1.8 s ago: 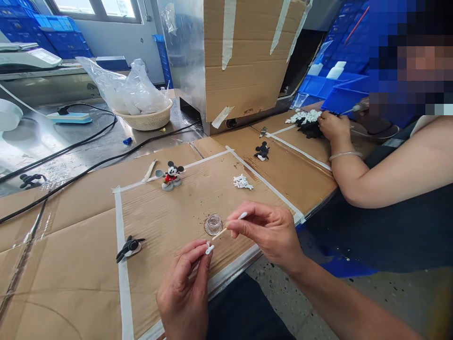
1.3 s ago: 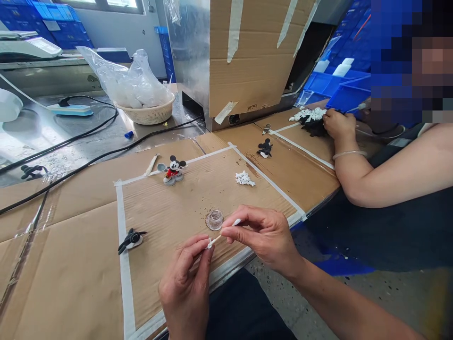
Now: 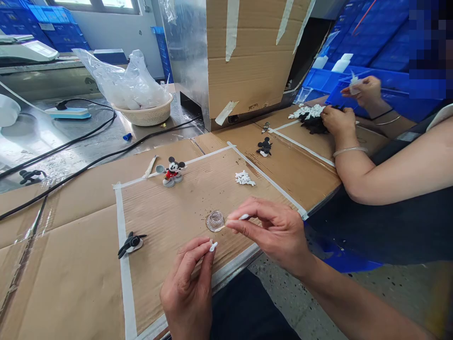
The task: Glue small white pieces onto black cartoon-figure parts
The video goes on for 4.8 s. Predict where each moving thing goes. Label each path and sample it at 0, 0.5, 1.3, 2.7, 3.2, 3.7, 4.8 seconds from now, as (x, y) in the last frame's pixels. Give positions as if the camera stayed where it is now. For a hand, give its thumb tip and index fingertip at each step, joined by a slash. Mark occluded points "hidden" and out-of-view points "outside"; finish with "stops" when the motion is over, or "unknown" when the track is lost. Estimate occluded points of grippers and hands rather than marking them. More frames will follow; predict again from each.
wooden cotton swab: (231, 223) (227, 212) (230, 231) (291, 233) (269, 282) (276, 305) (261, 283)
small white plastic piece: (213, 246) (213, 247) (213, 247) (213, 252) (245, 313) (246, 332) (238, 306)
black Mickey figure part: (132, 245) (132, 245) (132, 245) (132, 245) (132, 245) (132, 245) (189, 313)
right hand: (226, 222)/(229, 225) (224, 209)/(225, 213) (226, 229)/(229, 232) (300, 237)/(292, 229) (254, 311)/(267, 304) (257, 323)/outside (245, 293)/(260, 310)

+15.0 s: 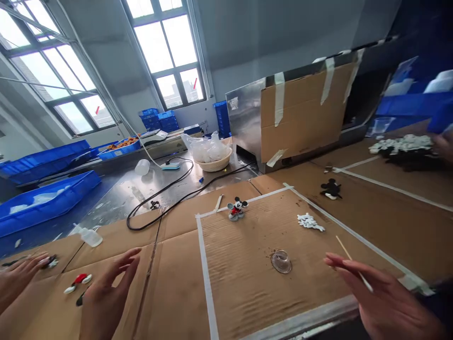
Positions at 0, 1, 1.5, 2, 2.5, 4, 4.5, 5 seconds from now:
wooden cotton swab: (354, 263) (376, 252) (387, 252) (397, 253) (383, 256) (319, 209) (319, 208) (387, 303)
black Mickey figure part: (331, 190) (331, 190) (334, 194) (299, 177) (231, 245) (230, 256) stops
small white plastic piece: hidden hidden hidden hidden hidden hidden (311, 217) (352, 309)
left hand: (140, 258)/(138, 248) (290, 191)/(290, 193) (343, 200)/(342, 195) (313, 180)/(302, 170) (231, 251)/(222, 228) unknown
right hand: (337, 268)/(339, 261) (371, 261)/(366, 255) unknown

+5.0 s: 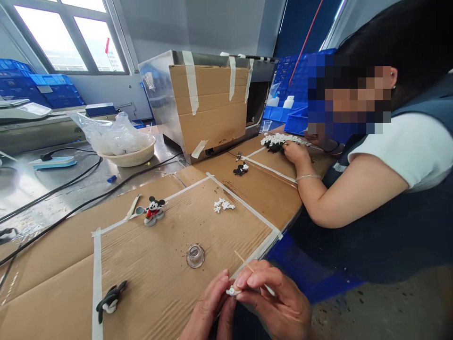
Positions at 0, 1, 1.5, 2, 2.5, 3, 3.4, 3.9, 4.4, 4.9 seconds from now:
wooden cotton swab: (253, 271) (211, 250) (205, 248) (209, 251) (199, 278) (198, 279) (201, 270) (203, 248) (206, 258) (199, 277)
small white plastic piece: (233, 291) (185, 293) (185, 290) (188, 285) stops
right hand: (241, 292)/(250, 287) (211, 250)/(206, 249) (205, 249)/(200, 249) (209, 251)/(205, 252) (200, 281)/(193, 280) (197, 283)/(191, 281) (205, 270)/(197, 269) (203, 248)/(199, 249) (207, 259)/(201, 258) (199, 281)/(192, 280)

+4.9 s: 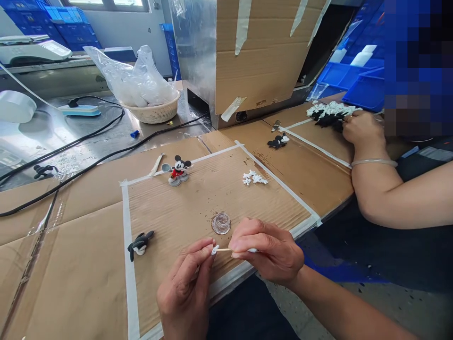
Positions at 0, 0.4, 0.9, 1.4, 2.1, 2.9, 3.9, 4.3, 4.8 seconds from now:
wooden cotton swab: (237, 249) (237, 251) (270, 258) (259, 317) (253, 291) (218, 293) (211, 298) (210, 299) (207, 302)
black Mickey figure part: (140, 244) (140, 244) (140, 244) (140, 244) (143, 244) outside (170, 339) (177, 335) (177, 338)
small white plastic piece: (215, 249) (215, 250) (216, 272) (235, 338) (232, 310) (197, 312) (191, 312) (192, 312) (191, 316)
left hand: (208, 257)/(216, 251) (208, 257)/(215, 252) (215, 273)/(217, 273) (241, 333)/(237, 324) (148, 247)/(147, 236) (172, 334)/(175, 329) (175, 328)/(179, 313) (175, 330)/(180, 312) (179, 333)/(185, 317)
right hand: (236, 253)/(230, 251) (239, 255)/(232, 251) (270, 273)/(267, 271) outside (241, 302)/(250, 339) (212, 308)/(210, 330) (209, 317)/(210, 329) (210, 321)/(208, 335) (211, 322)/(208, 337)

